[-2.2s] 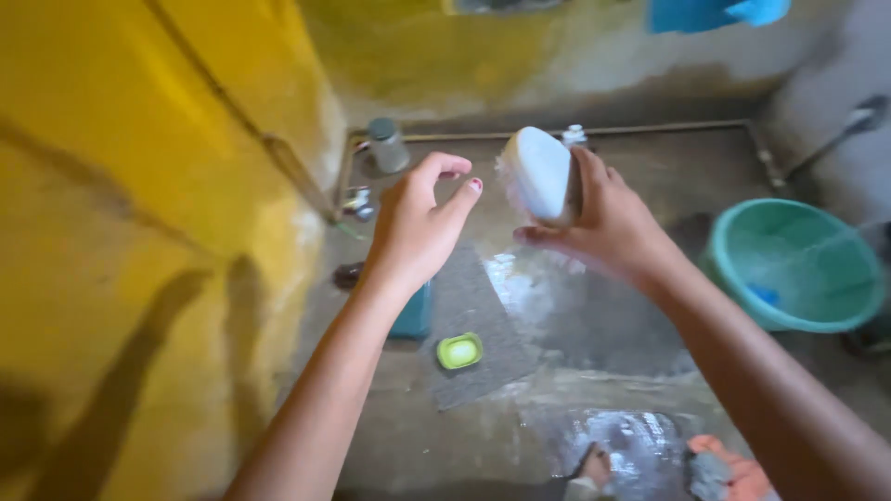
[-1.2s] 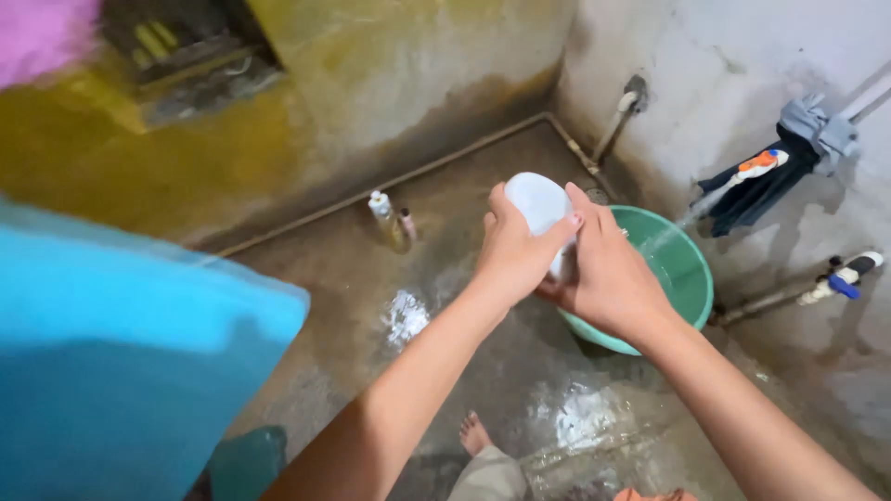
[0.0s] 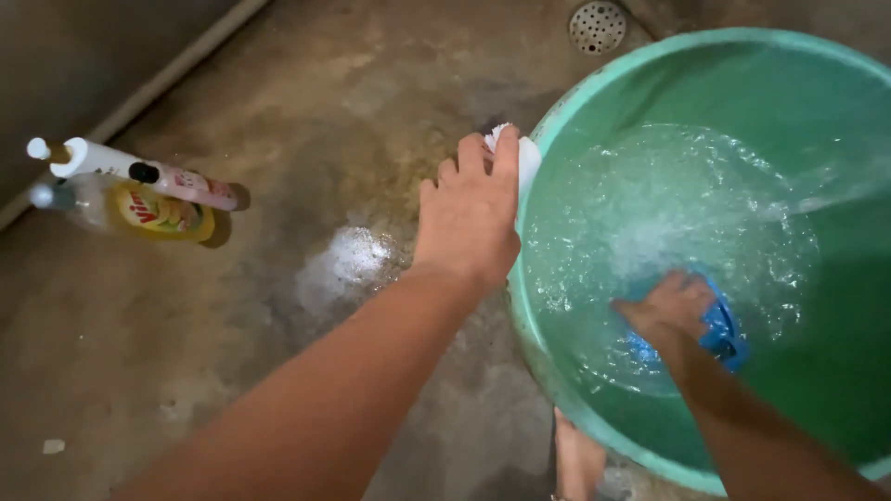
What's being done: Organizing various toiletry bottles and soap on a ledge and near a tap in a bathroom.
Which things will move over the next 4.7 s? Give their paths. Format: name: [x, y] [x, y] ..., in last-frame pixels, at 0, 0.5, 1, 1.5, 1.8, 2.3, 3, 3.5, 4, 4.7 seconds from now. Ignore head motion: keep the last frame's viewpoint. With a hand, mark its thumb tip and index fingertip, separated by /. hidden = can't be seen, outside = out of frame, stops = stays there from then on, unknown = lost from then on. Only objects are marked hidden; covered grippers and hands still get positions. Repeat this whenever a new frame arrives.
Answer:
white scrub brush: [515, 159] [509, 160] [495, 108] hidden hidden hidden hidden hidden hidden hidden
blue plastic mug: [692, 327] [667, 322] [700, 236] outside hidden hidden hidden hidden hidden hidden
left hand: [490, 228]/[505, 133] [491, 223]/[500, 137] [490, 209]/[501, 51] unknown
right hand: [611, 304]/[681, 273] [662, 315]/[673, 314] [687, 286]/[689, 278] outside/[744, 105] unknown

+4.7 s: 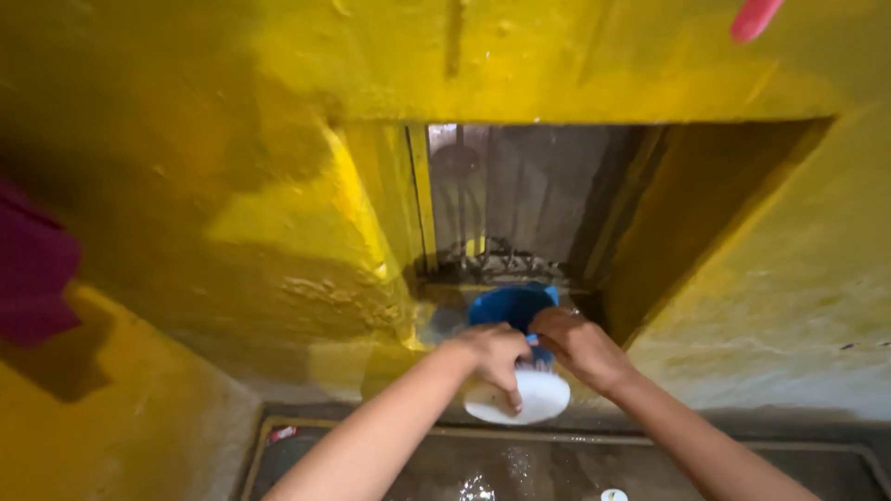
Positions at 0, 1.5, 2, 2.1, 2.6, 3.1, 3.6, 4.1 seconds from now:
white scrub brush: [518, 397] [570, 314] [517, 326] [559, 315] [583, 325] [588, 334] [586, 323] [526, 323]
blue plastic mug: [512, 317] [461, 309] stops
left hand: [514, 412]/[520, 373] [472, 340]/[499, 301] [468, 341]/[477, 303] [467, 340]/[478, 302] [472, 346]/[483, 311] [475, 347]/[484, 313] [480, 354]/[482, 305] [455, 315]/[420, 296]
right hand: [541, 342]/[534, 329] [516, 329]/[536, 312] [557, 329]/[579, 304] [557, 332]/[579, 306] [560, 345]/[582, 310] [576, 338]/[588, 319] [559, 322]/[576, 329] [526, 323]/[556, 309]

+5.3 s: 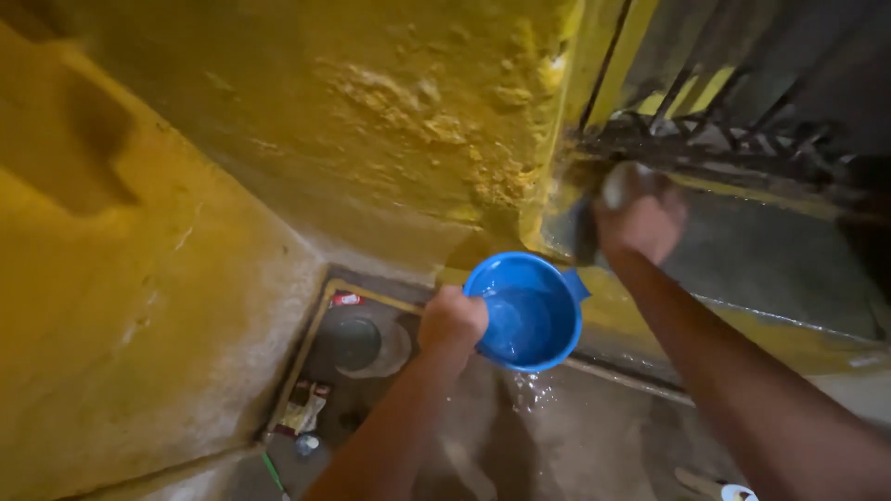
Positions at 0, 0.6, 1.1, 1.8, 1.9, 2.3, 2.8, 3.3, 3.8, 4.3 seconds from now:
white scrub brush: [626, 189] [593, 198] [585, 186] [781, 224] [854, 239] [828, 239] [847, 229] [846, 222] [864, 245] [861, 255]
blue plastic mug: [523, 310] [542, 317] [542, 301] [644, 197] [643, 197] [673, 216] stops
left hand: [485, 291]/[487, 290] [491, 292]/[492, 284] [487, 286]/[486, 277] [591, 205]/[586, 198] [603, 206]/[575, 191] [648, 212]/[661, 163] [646, 214]/[643, 157] [641, 216]/[642, 153] stops
right hand: [598, 202]/[633, 164] [594, 225]/[578, 177] [572, 215]/[565, 171] [811, 268]/[847, 230] [808, 266]/[859, 235] [740, 303]/[758, 256] [792, 266]/[820, 230] [735, 275]/[755, 233] [818, 259]/[864, 232] [819, 268]/[862, 231]

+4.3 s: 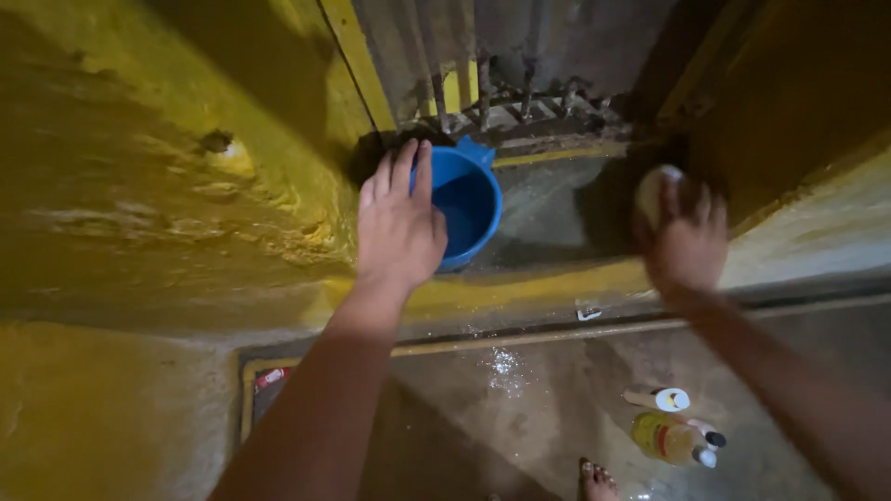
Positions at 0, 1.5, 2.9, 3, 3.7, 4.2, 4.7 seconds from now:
white scrub brush: [660, 199] [605, 237] [459, 145] [393, 152] [596, 237] [628, 220] [608, 192]
blue plastic mug: [457, 203] [457, 203] [370, 248] [360, 253] [430, 250] [442, 194] [381, 208]
left hand: [433, 213]/[420, 144] [435, 218]/[426, 148] [322, 253]/[320, 213] [308, 255]/[308, 218] [407, 171]/[410, 166] [421, 105]/[412, 103] [330, 196]/[331, 188]
right hand: [631, 218]/[657, 175] [591, 252]/[614, 205] [452, 170]/[469, 124] [401, 177]/[392, 125] [587, 276]/[571, 211] [615, 258]/[636, 170] [564, 206]/[593, 150]

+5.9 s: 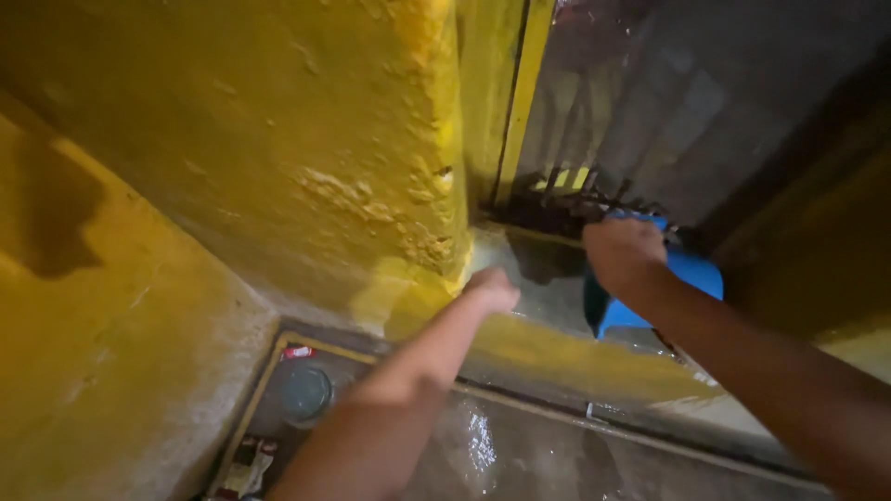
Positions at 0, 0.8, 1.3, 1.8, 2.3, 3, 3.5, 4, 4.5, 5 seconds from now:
blue plastic mug: [651, 289] [638, 301] [723, 220] outside outside outside outside outside outside outside
left hand: [515, 293]/[503, 288] [504, 269]/[496, 262] [576, 245]/[578, 238] [707, 283]/[706, 274] outside outside outside outside outside outside
right hand: [607, 254]/[605, 254] [622, 222]/[636, 220] [630, 170]/[634, 150] [832, 287]/[842, 280] outside outside outside outside outside outside

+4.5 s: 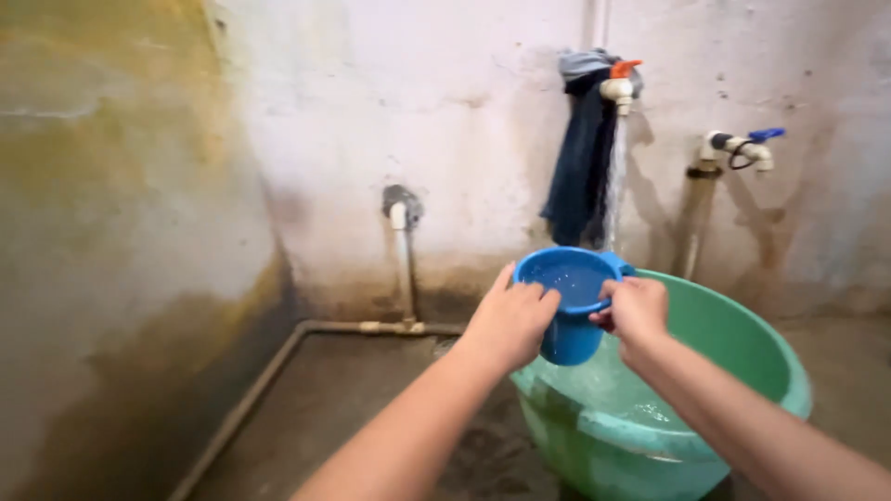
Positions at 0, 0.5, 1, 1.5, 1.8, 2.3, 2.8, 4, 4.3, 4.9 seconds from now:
blue plastic mug: [568, 301] [397, 489] outside stops
orange tap handle: [625, 67] [625, 67] [625, 67] [625, 67] [625, 67] [593, 89] [592, 93] hidden hidden hidden
left hand: [532, 322]/[545, 305] [361, 480]/[341, 465] outside/[355, 488] [390, 462]/[409, 403] [484, 332]/[501, 265] [574, 217]/[570, 159] [536, 228]/[531, 178] [209, 499]/[204, 446] outside outside
right hand: [603, 288]/[604, 291] [437, 447]/[434, 437] outside/[377, 497] [396, 429]/[388, 404] [507, 287]/[514, 265] [569, 99]/[567, 93] [543, 92]/[543, 80] [232, 472]/[252, 441] outside outside

